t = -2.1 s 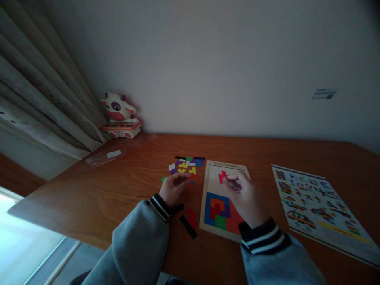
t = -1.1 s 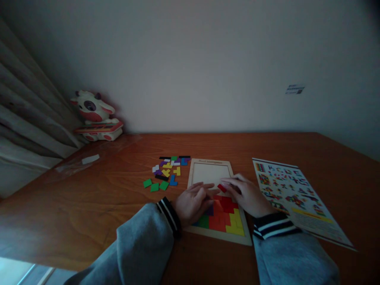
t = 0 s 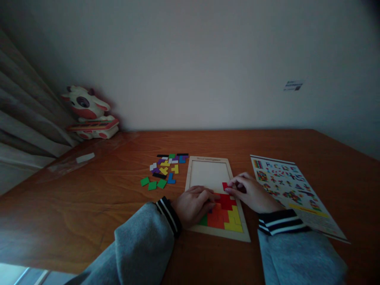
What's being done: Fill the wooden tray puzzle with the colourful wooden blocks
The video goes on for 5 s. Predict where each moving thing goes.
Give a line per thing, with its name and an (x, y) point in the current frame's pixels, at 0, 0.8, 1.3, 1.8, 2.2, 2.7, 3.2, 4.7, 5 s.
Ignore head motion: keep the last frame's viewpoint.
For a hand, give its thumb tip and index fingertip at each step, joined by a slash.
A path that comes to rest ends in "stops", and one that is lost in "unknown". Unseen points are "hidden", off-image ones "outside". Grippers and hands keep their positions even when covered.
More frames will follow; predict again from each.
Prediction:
red cross-shaped block: (227, 188) (228, 198) stops
orange U-shaped block: (216, 197) (218, 185) (223, 183) (223, 185) (223, 185) (222, 189) stops
red stepped block: (175, 216) (175, 216) (175, 216) (175, 216) (175, 216) (175, 216) (178, 192) (166, 224) (166, 224)
left hand: (214, 205)/(216, 205) (208, 191)/(209, 183) (211, 201)/(214, 198) (209, 200)/(213, 198) (209, 200)/(213, 198) (184, 232)/(189, 184) (177, 196)/(174, 174) (175, 161)/(174, 156) (178, 167)/(176, 160)
right hand: (228, 188)/(229, 189) (222, 185)/(219, 180) (228, 179)/(226, 179) (227, 184)/(226, 183) (228, 182)/(228, 183) (222, 187)/(224, 174) (225, 191)/(227, 176) (226, 186)/(226, 178) (226, 184)/(225, 177)

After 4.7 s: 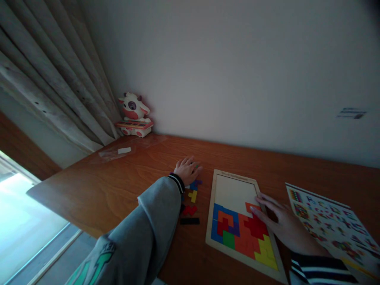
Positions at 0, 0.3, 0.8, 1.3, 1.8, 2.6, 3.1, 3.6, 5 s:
green square block: hidden (196, 167) (192, 184) stops
yellow T-shaped block: (193, 196) (193, 196) (193, 196) (187, 206) (182, 203) stops
left hand: (202, 169)/(201, 164) (203, 176)/(201, 168) (196, 197)/(192, 179) (188, 210)/(184, 183) (186, 200)/(182, 175) (195, 190)/(196, 179) (195, 198)/(198, 191) (181, 189)/(174, 196) (181, 201)/(184, 193)
right hand: (255, 209)/(254, 200) (255, 207)/(253, 199) (258, 216)/(256, 205) (262, 214)/(258, 207) (202, 241)/(193, 228) (200, 223)/(189, 215) (199, 224)/(190, 216) (196, 225)/(190, 220) (196, 222)/(190, 217)

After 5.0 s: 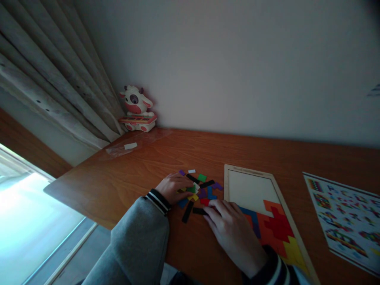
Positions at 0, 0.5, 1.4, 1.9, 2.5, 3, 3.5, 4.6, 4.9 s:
green square block: (191, 189) hidden hidden hidden (222, 196) (233, 201) (240, 204) (253, 193) (236, 195)
green square block: hidden hidden hidden hidden (225, 198) (236, 203) (244, 203) (261, 192) (244, 193)
left hand: (193, 194)/(195, 186) (172, 180)/(175, 176) (170, 184)/(173, 181) (181, 182)/(182, 176) (221, 200)/(226, 196) (232, 208)/(238, 203) (235, 210)/(246, 204) (203, 177)/(207, 175) (205, 178)/(208, 176)
right hand: (209, 215)/(203, 210) (209, 214)/(204, 210) (202, 222)/(198, 222) (250, 204)/(234, 197) (251, 209)/(233, 204) (272, 194)/(264, 184) (253, 202)/(244, 194) (260, 193)/(256, 190) (244, 194)/(240, 191)

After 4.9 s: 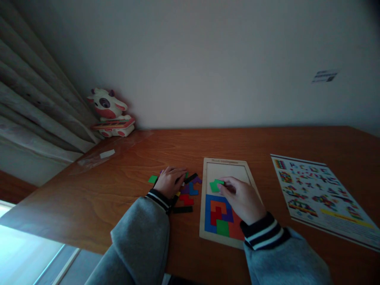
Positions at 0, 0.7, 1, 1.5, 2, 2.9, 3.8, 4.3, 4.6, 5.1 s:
green square block: (219, 184) (214, 186) (221, 188) (217, 192) stops
green square block: (153, 179) (153, 179) (153, 179) (153, 179) (149, 181) (140, 181) (203, 173) (206, 179) (208, 180) (210, 180)
green square block: (183, 175) (183, 175) (183, 175) (183, 175) (183, 175) (182, 176) (220, 178) (216, 180) stops
left hand: (185, 175)/(188, 172) (186, 178)/(190, 173) (187, 178)/(190, 174) (185, 176)/(188, 173) (156, 177)/(161, 173) (153, 180)/(156, 177) (205, 175)/(210, 174) (208, 180)/(212, 178) (210, 185)/(214, 180) (211, 187)/(215, 186)
right hand: (219, 185)/(217, 182) (217, 186)/(214, 182) (224, 184)/(220, 183) (218, 189)/(213, 188) (219, 188)/(215, 184) (184, 177)/(185, 174) (223, 176)/(219, 175) (220, 178)/(214, 177) (222, 178)/(217, 176) (221, 180)/(219, 180)

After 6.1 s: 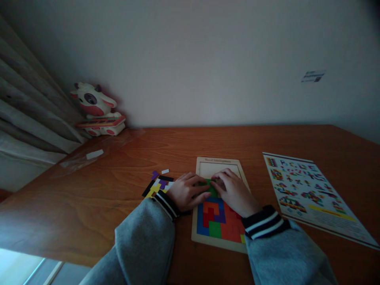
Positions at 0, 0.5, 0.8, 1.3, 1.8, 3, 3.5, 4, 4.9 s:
left hand: (209, 195)/(212, 190) (209, 195)/(211, 190) (208, 194)/(211, 190) (209, 194)/(211, 190) (208, 194)/(211, 191) (184, 186)/(184, 174) (160, 214)/(162, 174) (165, 197)/(164, 176) (161, 198)/(165, 192)
right hand: (214, 181)/(212, 180) (225, 176)/(221, 176) (231, 177)/(228, 177) (234, 182)/(235, 178) (236, 185)/(236, 179) (241, 182)/(238, 177) (240, 186)/(237, 176) (245, 185)/(237, 175) (221, 185)/(217, 174)

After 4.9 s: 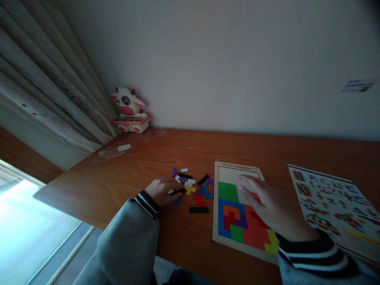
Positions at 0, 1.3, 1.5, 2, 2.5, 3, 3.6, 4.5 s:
yellow T-shaped block: (190, 190) (190, 190) (190, 190) (190, 190) (190, 190) (188, 187) (191, 187) (254, 182)
left hand: (182, 192)/(184, 187) (185, 181)/(188, 177) (186, 178)/(188, 174) (183, 170)/(186, 167) (181, 182)/(187, 178) (180, 182)/(185, 179) (181, 177)/(188, 178) (184, 179)/(191, 178)
right hand: (242, 188)/(237, 178) (199, 194)/(195, 187) (198, 194)/(195, 188) (196, 193)/(194, 187) (194, 195)/(191, 189) (189, 191)/(192, 186) (192, 194)/(192, 181) (249, 185)/(244, 179)

